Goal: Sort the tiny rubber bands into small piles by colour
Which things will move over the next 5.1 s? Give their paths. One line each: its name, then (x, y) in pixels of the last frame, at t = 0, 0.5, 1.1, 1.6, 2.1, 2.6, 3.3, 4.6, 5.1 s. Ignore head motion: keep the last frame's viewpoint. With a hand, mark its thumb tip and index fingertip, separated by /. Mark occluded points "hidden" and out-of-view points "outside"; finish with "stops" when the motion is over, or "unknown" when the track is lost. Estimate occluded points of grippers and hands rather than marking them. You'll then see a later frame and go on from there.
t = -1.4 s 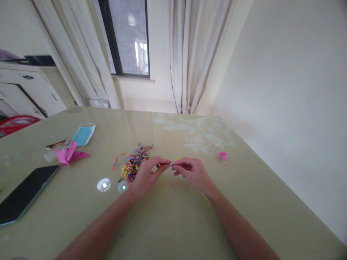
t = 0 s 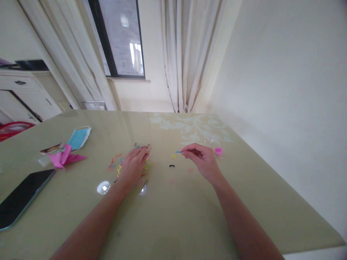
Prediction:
blue rubber band: (179, 152) (189, 156) hidden hidden hidden hidden hidden hidden hidden
yellow rubber band: hidden (157, 156) (166, 161) (166, 163) (168, 159) (181, 154) (174, 157) hidden hidden
left hand: (148, 154)/(151, 155) (153, 155)/(153, 153) (165, 163)/(164, 162) (165, 163)/(165, 161) (164, 160)/(165, 157) (151, 165)/(151, 163) (152, 158)/(155, 160) (173, 151)/(174, 152) (154, 158)/(156, 157)
right hand: (183, 152)/(182, 153) (190, 153)/(189, 156) (167, 162)/(165, 162) (167, 167)/(165, 164) (172, 161)/(170, 162) (183, 157)/(180, 156) (177, 157)/(174, 158) (181, 152)/(179, 154) (177, 154)/(175, 155)

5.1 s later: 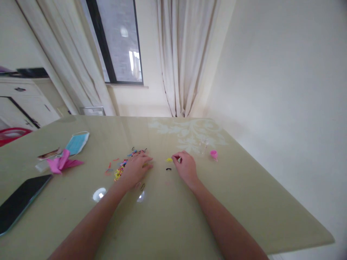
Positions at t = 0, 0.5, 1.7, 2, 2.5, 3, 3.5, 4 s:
pink rubber band: hidden hidden (169, 169) (173, 165) (170, 182) (169, 182) hidden hidden
pink rubber band: hidden hidden hidden hidden hidden hidden (158, 159) (165, 168)
left hand: (151, 162)/(153, 161) (155, 160)/(158, 163) (147, 164)/(147, 162) (146, 164)/(146, 166) (147, 163)/(149, 162) (147, 164)/(149, 166) (157, 161)/(157, 159) (165, 170)/(165, 168)
right hand: (174, 157)/(171, 159) (164, 163)/(164, 162) (169, 167)/(168, 169) (172, 165)/(172, 169) (172, 179)/(171, 182) (170, 182)/(168, 184) (166, 168)/(166, 165) (166, 169)/(164, 168)

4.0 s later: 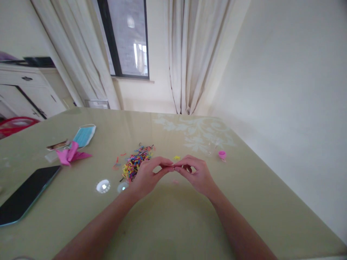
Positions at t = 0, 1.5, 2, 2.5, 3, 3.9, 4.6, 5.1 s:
pink rubber band: (174, 166) (174, 175) (175, 179) hidden hidden hidden hidden hidden
pink rubber band: hidden (162, 156) (165, 158) (172, 168) (176, 167) (175, 178) hidden hidden
left hand: (174, 168)/(173, 166) (161, 156)/(160, 154) (165, 160)/(164, 159) (173, 168)/(171, 168) (153, 157)/(153, 159) (156, 155)/(155, 156) (157, 154)/(157, 156) (166, 161)/(165, 161)
right hand: (175, 167)/(172, 166) (175, 173)/(175, 176) (176, 178)/(177, 179) (176, 170)/(174, 169) (180, 167)/(176, 166) (174, 179)/(176, 181) (176, 173)/(175, 175) (174, 168)/(172, 161)

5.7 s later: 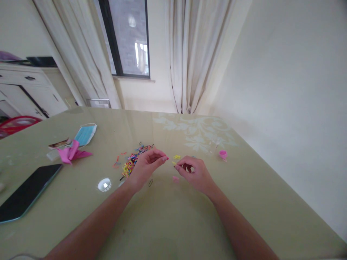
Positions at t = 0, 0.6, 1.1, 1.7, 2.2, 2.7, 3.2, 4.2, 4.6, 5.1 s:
yellow rubber band: (174, 164) (183, 158) (179, 155) hidden hidden hidden hidden hidden hidden hidden
pink rubber band: hidden hidden (162, 154) (170, 160) (171, 161) (175, 177) (175, 179) hidden hidden hidden
yellow rubber band: hidden hidden hidden hidden hidden hidden hidden (170, 164) (181, 157) (181, 154)
left hand: (168, 158)/(165, 158) (159, 158)/(162, 159) (162, 155)/(163, 156) (171, 162)/(170, 159) (167, 157)/(169, 156) (155, 163)/(157, 165) (153, 162)/(156, 164) unknown
right hand: (176, 166)/(176, 170) (184, 162)/(183, 162) (181, 154)/(181, 159) (170, 163)/(170, 164) (174, 162)/(171, 166) (175, 174)/(173, 179) (174, 180)/(178, 184) (171, 166)/(170, 168) (183, 158)/(179, 163) (182, 153)/(182, 156)

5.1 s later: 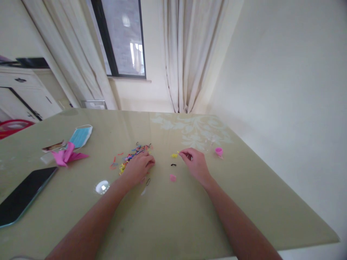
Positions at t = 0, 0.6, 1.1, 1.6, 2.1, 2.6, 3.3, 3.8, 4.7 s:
yellow rubber band: hidden (159, 154) (166, 161) (168, 162) (176, 155) (174, 155) hidden hidden hidden
pink rubber band: hidden hidden (157, 180) (157, 180) (157, 180) (158, 180) (164, 163) (167, 163) (175, 165)
left hand: (153, 162)/(154, 165) (159, 156)/(159, 154) (165, 163)/(165, 158) (166, 165)/(165, 161) (163, 162)/(164, 161) (159, 178)/(159, 180) (163, 161)/(164, 163) (166, 163)/(165, 162) (149, 163)/(150, 164)
right hand: (179, 152)/(179, 155) (175, 153)/(174, 156) (165, 163)/(165, 163) (170, 166)/(171, 166) (179, 156)/(177, 159) (178, 154)/(175, 155) (168, 163)/(167, 162) (169, 162)/(169, 164) (178, 167)/(178, 166)

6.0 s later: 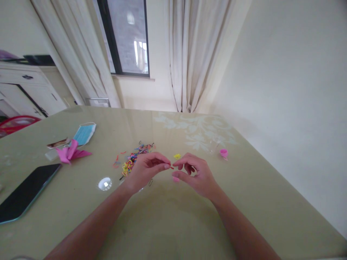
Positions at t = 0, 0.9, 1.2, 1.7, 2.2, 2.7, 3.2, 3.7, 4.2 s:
orange rubber band: (172, 168) (195, 169) (193, 169) hidden hidden hidden hidden hidden hidden
black rubber band: (151, 183) (151, 183) (152, 181) (164, 165) (171, 165) (171, 166) (178, 162) stops
left hand: (171, 166)/(169, 164) (154, 185)/(156, 183) (152, 179)/(155, 182) (164, 161)/(163, 159) (168, 165)/(166, 165) (168, 163)/(166, 165) (149, 159)/(151, 162) (152, 161)/(154, 163) (149, 158)/(151, 159)
right hand: (172, 172)/(173, 166) (195, 166)/(196, 169) (196, 168)/(196, 169) (172, 168)/(172, 165) (174, 167)/(172, 169) (175, 167)/(174, 173) (181, 162)/(180, 165) stops

